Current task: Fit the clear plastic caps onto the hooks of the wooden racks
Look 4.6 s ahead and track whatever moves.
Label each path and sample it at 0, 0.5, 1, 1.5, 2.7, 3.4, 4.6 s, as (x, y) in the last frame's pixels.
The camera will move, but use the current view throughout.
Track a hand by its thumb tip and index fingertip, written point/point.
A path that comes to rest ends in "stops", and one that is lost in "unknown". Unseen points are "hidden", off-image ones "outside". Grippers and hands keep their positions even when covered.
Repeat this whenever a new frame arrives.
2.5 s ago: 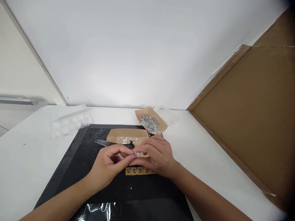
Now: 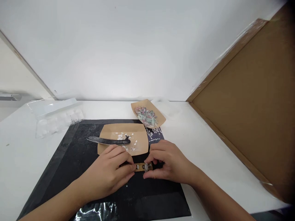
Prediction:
wooden rack with metal pegs: (138, 167) (138, 167) (138, 167) (138, 167) (149, 167) (147, 168) (146, 167)
left hand: (132, 171)/(137, 169) (133, 171)/(136, 171) (133, 171)/(135, 171) (133, 170)/(134, 171) (142, 174)/(148, 170) (146, 170)/(145, 168) (141, 170)/(143, 169)
right hand: (144, 178)/(149, 165) (143, 178)/(148, 164) (143, 178)/(148, 163) (143, 177)/(148, 164) (144, 180)/(148, 163) (152, 167)/(153, 157) (154, 155)/(154, 149)

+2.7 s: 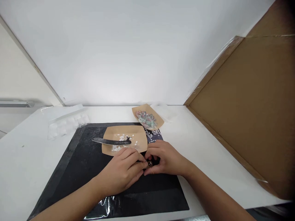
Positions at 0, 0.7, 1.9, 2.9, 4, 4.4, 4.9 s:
wooden rack with metal pegs: (148, 163) (147, 165) (146, 164) (136, 166) stops
clear plastic cap: hidden hidden hidden hidden (154, 127) (154, 128) (142, 141)
sheet of white adhesive dots: hidden hidden (167, 145) (166, 160) stops
left hand: (143, 170)/(147, 166) (146, 166)/(145, 165) (142, 167)/(144, 166) (132, 157)/(138, 158) (127, 149)/(129, 150) (128, 150)/(130, 151) (129, 150)/(133, 148)
right hand: (144, 176)/(148, 161) (151, 163)/(152, 155) (153, 153)/(153, 149) (160, 132)/(159, 136) (156, 130)/(154, 128) (156, 128)/(156, 129) (146, 137)/(146, 143)

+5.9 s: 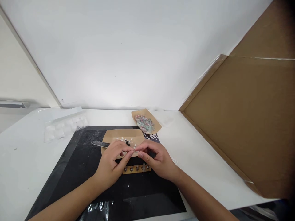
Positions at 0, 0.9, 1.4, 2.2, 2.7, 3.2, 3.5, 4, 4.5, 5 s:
black nail file: (106, 145) (106, 145) (106, 145) (118, 147) (119, 140) (125, 146) (125, 147) (124, 152) (123, 148) (122, 144)
paper tray with white scraps: (124, 140) (124, 140) (124, 140) (126, 147) (127, 145) (125, 142) stops
clear plastic cap: (134, 150) (135, 155) (140, 145) (143, 143) (141, 143) (134, 141) (134, 139) (135, 138) (143, 136) (205, 156)
left hand: (131, 152)/(134, 152) (133, 156)/(136, 160) (122, 147)/(128, 141) (120, 148)/(120, 145) (119, 142)/(119, 142) (127, 148)/(131, 143) (128, 149)/(133, 142) (130, 151)/(132, 144) (129, 148)/(132, 143) (127, 145)/(129, 139)
right hand: (139, 152)/(135, 151) (138, 155)/(135, 155) (145, 145)/(145, 145) (145, 144)/(142, 142) (143, 144)/(142, 144) (136, 140)/(135, 144) (136, 140)/(136, 144) (138, 139)/(136, 141) (147, 138)/(146, 138) (204, 148)/(213, 148)

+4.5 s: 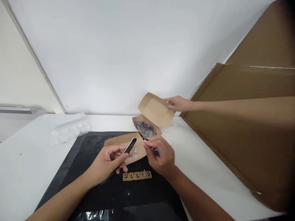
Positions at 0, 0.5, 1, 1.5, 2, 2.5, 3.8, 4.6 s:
clear plastic cap: (143, 142) (203, 163) (133, 146) (134, 146) (133, 149) (131, 150) (132, 146) (131, 149)
left hand: (130, 154)/(132, 149) (127, 151)/(130, 144) (131, 153)/(134, 150) (130, 153)/(134, 155) (129, 154)/(134, 155) (129, 154)/(134, 154) (129, 155)/(132, 158) (126, 154)/(131, 159)
right hand: (147, 144)/(146, 144) (202, 155)/(210, 155) (137, 147)/(137, 150) (136, 147)/(137, 153) (136, 147)/(137, 155) stops

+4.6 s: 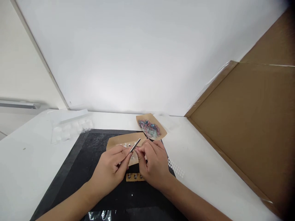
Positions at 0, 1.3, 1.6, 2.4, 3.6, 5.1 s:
clear plastic cap: (136, 149) (139, 148) (137, 150) (139, 151) (142, 148) (140, 148)
left hand: (131, 154)/(135, 159) (128, 157)/(137, 146) (128, 157)/(137, 146) (128, 158)/(137, 147) (128, 155)/(136, 145) (128, 152)/(134, 149)
right hand: (139, 148)/(141, 156) (141, 149)/(142, 155) (140, 149)/(141, 156) (142, 148)/(143, 156) (143, 146)/(145, 152) (141, 147)/(145, 151)

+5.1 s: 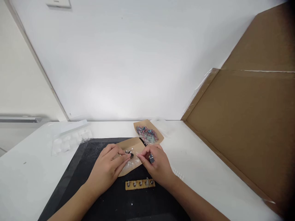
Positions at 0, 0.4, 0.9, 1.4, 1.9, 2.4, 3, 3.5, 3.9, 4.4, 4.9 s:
clear plastic cap: (137, 155) (135, 158) (136, 157) (134, 163) (136, 166) (137, 169) (136, 165) (135, 166) (152, 169) (155, 180) (154, 181)
left hand: (126, 159)/(132, 156) (126, 161)/(134, 156) (123, 157)/(127, 155) (128, 162)/(134, 155) (132, 166)/(136, 163) (133, 168)/(134, 166) (134, 167)/(133, 166) (134, 167)/(132, 169) (133, 168)/(133, 170) (134, 174)/(140, 175) (135, 176)/(140, 175)
right hand: (138, 154)/(143, 157) (137, 158)/(142, 161) (137, 157)/(142, 161) (135, 162)/(143, 167) (135, 167)/(143, 173) (133, 172)/(145, 174) (132, 174)/(136, 164) (133, 177)/(136, 166) (150, 178)/(151, 166) (154, 193)/(153, 176) (153, 193)/(153, 177)

